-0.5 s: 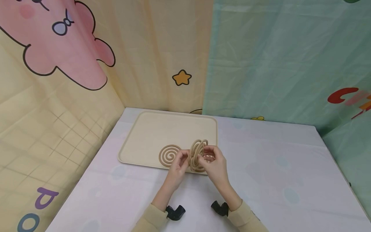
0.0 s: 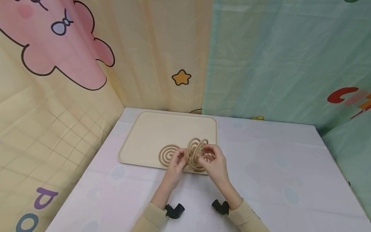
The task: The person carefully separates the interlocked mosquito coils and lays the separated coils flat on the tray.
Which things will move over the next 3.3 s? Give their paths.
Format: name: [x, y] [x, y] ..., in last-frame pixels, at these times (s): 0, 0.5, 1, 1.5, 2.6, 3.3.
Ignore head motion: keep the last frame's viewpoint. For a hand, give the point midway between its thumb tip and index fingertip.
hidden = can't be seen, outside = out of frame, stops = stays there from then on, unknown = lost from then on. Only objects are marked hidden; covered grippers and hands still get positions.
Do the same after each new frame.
tan spiral mosquito coil: [194, 151] [191, 150] [191, 150] [189, 148] [176, 142] hidden
tan spiral mosquito coil: [201, 153] [201, 153] [204, 152] [204, 150] [216, 144] hidden
left hand: [188, 155] [184, 152] [185, 153] [185, 153] [167, 142] unknown
right hand: [200, 153] [203, 152] [205, 150] [207, 149] [220, 137] unknown

